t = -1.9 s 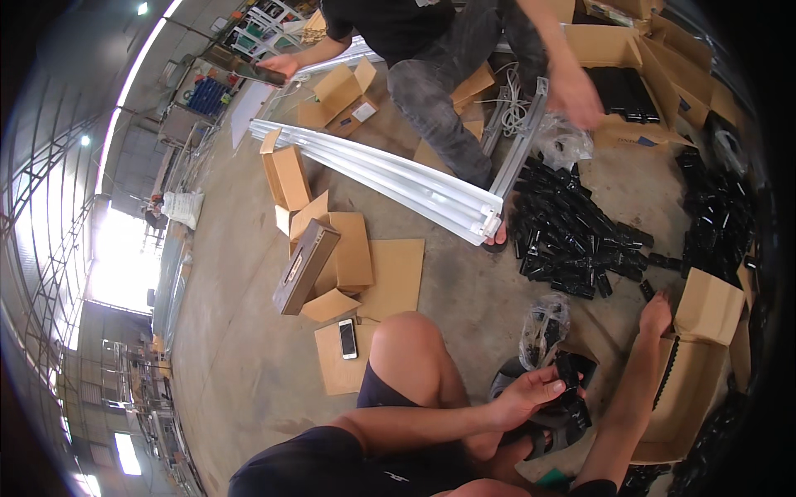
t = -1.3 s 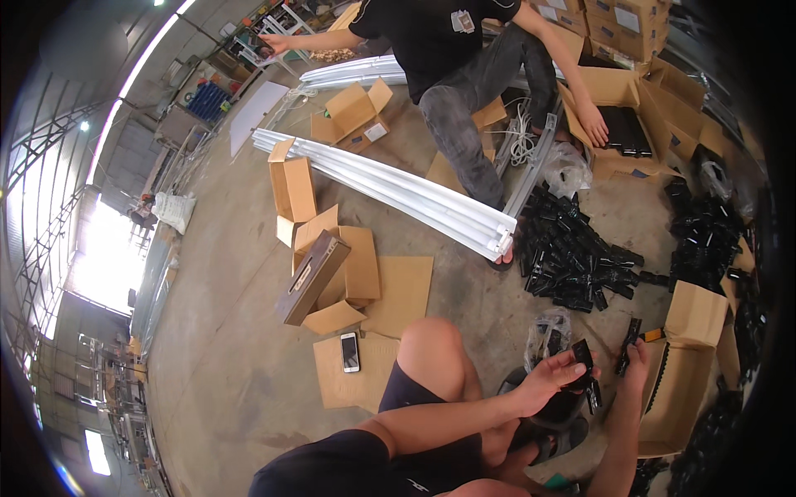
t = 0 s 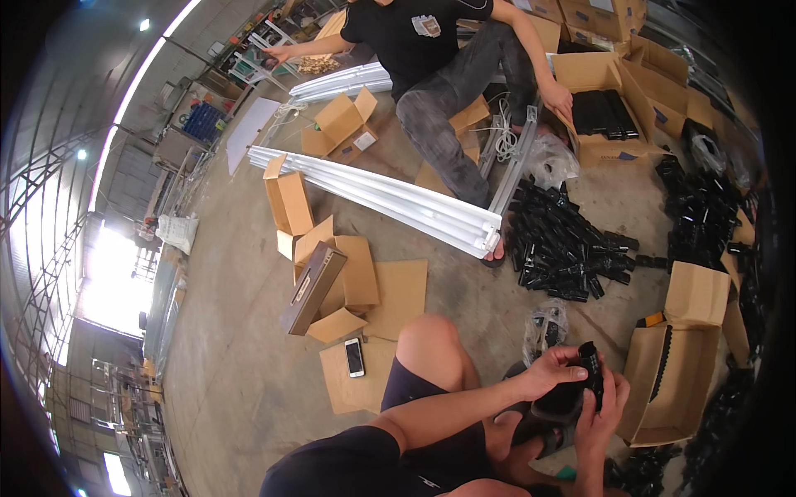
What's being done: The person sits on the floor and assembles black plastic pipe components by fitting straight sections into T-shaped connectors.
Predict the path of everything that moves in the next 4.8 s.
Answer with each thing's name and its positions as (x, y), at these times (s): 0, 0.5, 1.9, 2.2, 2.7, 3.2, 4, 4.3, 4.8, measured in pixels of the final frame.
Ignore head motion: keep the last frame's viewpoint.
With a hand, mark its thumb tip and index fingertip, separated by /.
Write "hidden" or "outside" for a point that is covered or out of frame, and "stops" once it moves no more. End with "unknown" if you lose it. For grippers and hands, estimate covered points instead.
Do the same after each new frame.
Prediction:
black T-shaped pipe connector: (591, 370) (588, 387) (509, 482) outside outside (551, 445) (533, 330) (546, 347) (556, 366)
black straight pipe section: (597, 383) (594, 385) hidden hidden hidden hidden (550, 346) (556, 364) hidden
left hand: (583, 374)/(598, 358) (576, 400)/(593, 389) (495, 480)/(526, 469) outside outside (535, 449)/(556, 427) (543, 325)/(550, 327) (555, 344)/(559, 345) (551, 379)/(558, 359)
right hand: (589, 394)/(606, 367) (591, 402)/(609, 375) (525, 483)/(529, 461) outside/(493, 494) outside (539, 455)/(561, 442) (569, 359)/(571, 361) (555, 369)/(556, 364) (586, 387)/(591, 378)

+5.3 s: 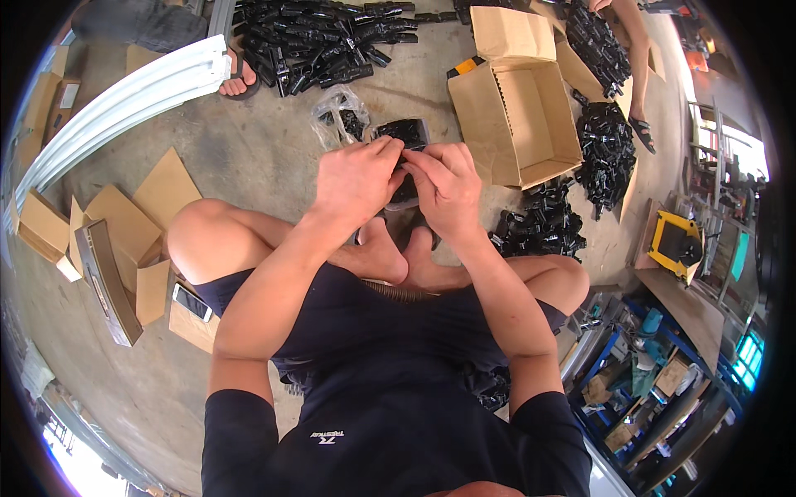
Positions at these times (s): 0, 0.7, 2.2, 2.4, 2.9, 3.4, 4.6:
black T-shaped pipe connector: (400, 162) (403, 164) hidden hidden hidden hidden (447, 190)
left hand: (400, 169)/(391, 157) (400, 175)/(399, 148) (438, 203)/(436, 185) (440, 202)/(439, 185) (438, 198)/(440, 180) (431, 208)/(432, 181) (428, 205)/(442, 180)
right hand: (413, 167)/(411, 155) (416, 175)/(417, 157) (401, 193)/(413, 183) (403, 202)/(417, 189) (391, 181)/(400, 170) (431, 228)/(441, 209) (448, 213)/(452, 203)

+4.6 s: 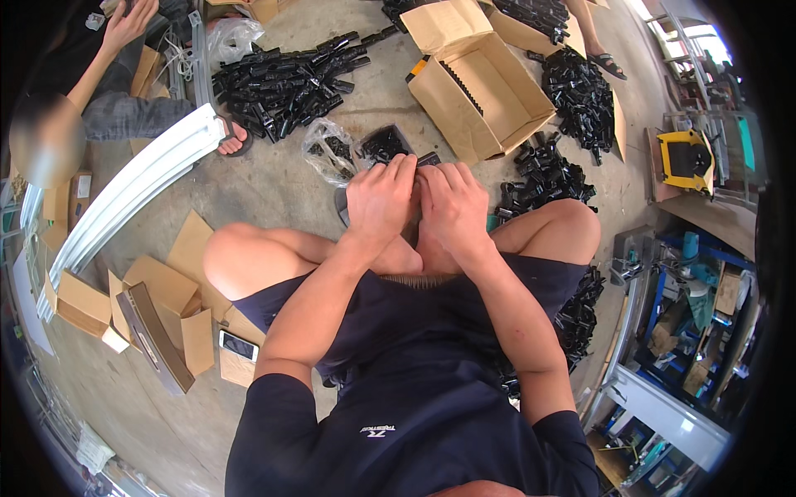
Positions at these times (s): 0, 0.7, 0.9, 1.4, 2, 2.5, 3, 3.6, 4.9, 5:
black T-shaped pipe connector: (418, 164) (429, 181) (423, 163) (229, 146) (245, 136) (320, 150) (403, 165) (439, 160) (427, 177) (428, 178)
black straight pipe section: hidden hidden hidden (263, 139) (275, 134) (347, 159) (434, 180) hidden hidden hidden
small metal nut: hidden hidden hidden hidden hidden (386, 136) (440, 154) (452, 155) (452, 174) (451, 174)
left hand: (409, 184)/(411, 158) (435, 196)/(435, 174) (431, 179)/(425, 155) (215, 141)/(214, 129) (228, 135)/(236, 126) (309, 138)/(312, 132) (402, 158)/(393, 143) (438, 161)/(428, 142) (423, 180)/(416, 158) (423, 181)/(417, 158)
right hand: (425, 182)/(424, 172) (450, 182)/(443, 159) (441, 161)/(435, 141) (330, 146)/(332, 145) (327, 185)/(326, 181) (397, 143)/(390, 136) (445, 162)/(439, 148) (457, 161)/(452, 152) (458, 182)/(457, 172) (457, 182)/(457, 172)

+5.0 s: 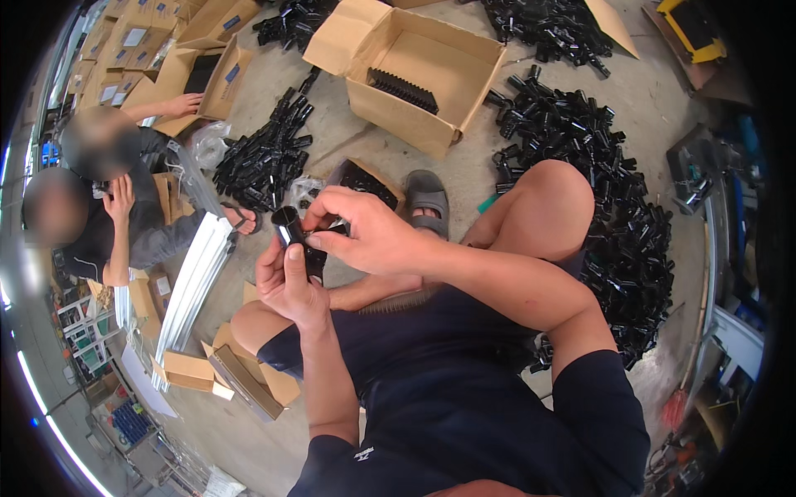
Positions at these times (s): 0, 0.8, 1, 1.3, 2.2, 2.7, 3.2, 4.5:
black T-shaped pipe connector: (298, 242) (297, 241) (293, 241) (295, 244) (294, 237) (305, 209) (327, 244) (338, 246)
black straight pipe section: hidden hidden hidden hidden (323, 226) (328, 200) (347, 234) hidden
small metal nut: (306, 234) (304, 224) (303, 224) (302, 226) (299, 229) (306, 208) hidden hidden
left hand: (293, 248)/(279, 234) (289, 250)/(279, 236) (288, 252)/(277, 237) (285, 253)/(279, 235) (280, 231)/(283, 221) (297, 244)/(265, 209) (323, 254)/(310, 227) (340, 254)/(337, 233)
right hand: (315, 238)/(315, 227) (314, 235)/(317, 227) (316, 239)/(314, 227) (317, 241)/(316, 227) (315, 242)/(307, 222) (330, 186)/(320, 189) (328, 217)/(328, 230) (342, 250)/(329, 232)

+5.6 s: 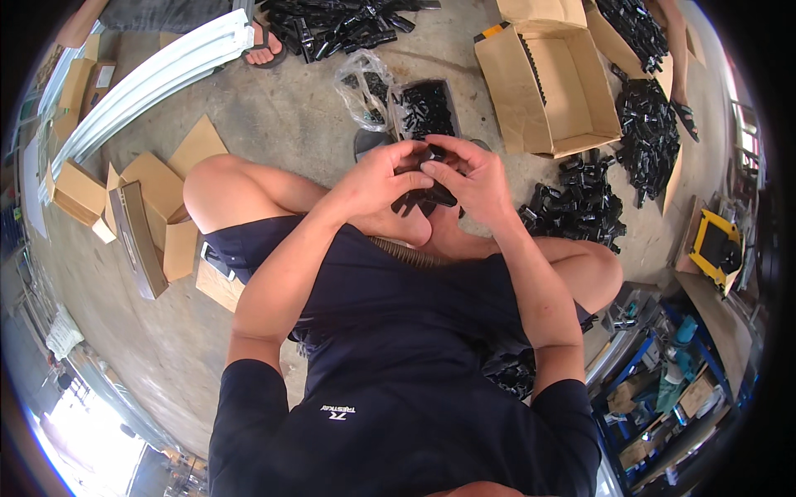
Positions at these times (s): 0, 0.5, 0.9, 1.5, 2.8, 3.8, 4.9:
black T-shaped pipe connector: (422, 180) (421, 177) (391, 109) (327, 38) (375, 53) (379, 65) (399, 75)
black straight pipe section: (440, 194) (442, 191) (414, 126) hidden hidden hidden hidden
left hand: (427, 179)/(433, 149) (430, 172)/(434, 166) (379, 117)/(390, 102) (339, 48)/(322, 43) (384, 68)/(365, 54) (385, 78)/(366, 76) (392, 94)/(380, 85)
right hand: (432, 167)/(431, 141) (435, 160)/(439, 131) (447, 114)/(445, 102) (375, 93)/(380, 97) (420, 132)/(423, 133) (420, 123)/(421, 123) (400, 87)/(395, 74)

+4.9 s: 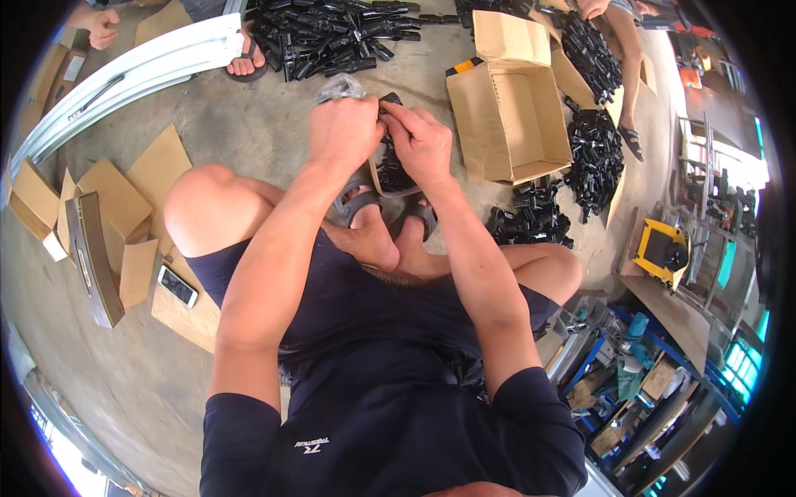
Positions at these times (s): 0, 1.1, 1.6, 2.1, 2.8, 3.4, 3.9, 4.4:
black T-shaped pipe connector: (387, 106) (382, 119) (395, 164) (418, 200) (429, 213) (436, 219) stops
black straight pipe section: hidden (398, 139) (414, 179) (435, 216) hidden hidden hidden hidden
small metal nut: hidden (429, 154) (458, 167) (451, 196) (451, 212) hidden hidden hidden
left hand: (378, 124)/(367, 113) (386, 122)/(377, 117) (397, 158)/(409, 153) (420, 201)/(421, 182) (434, 221)/(431, 194) (444, 229)/(440, 198) (440, 233)/(438, 205) (441, 236)/(437, 205)
right hand: (388, 117)/(386, 105) (433, 159)/(422, 154) (465, 173)/(460, 162) (458, 206)/(457, 192) (453, 224)/(459, 209) (456, 231)/(461, 220) (459, 234)/(466, 221) (459, 236)/(471, 226)

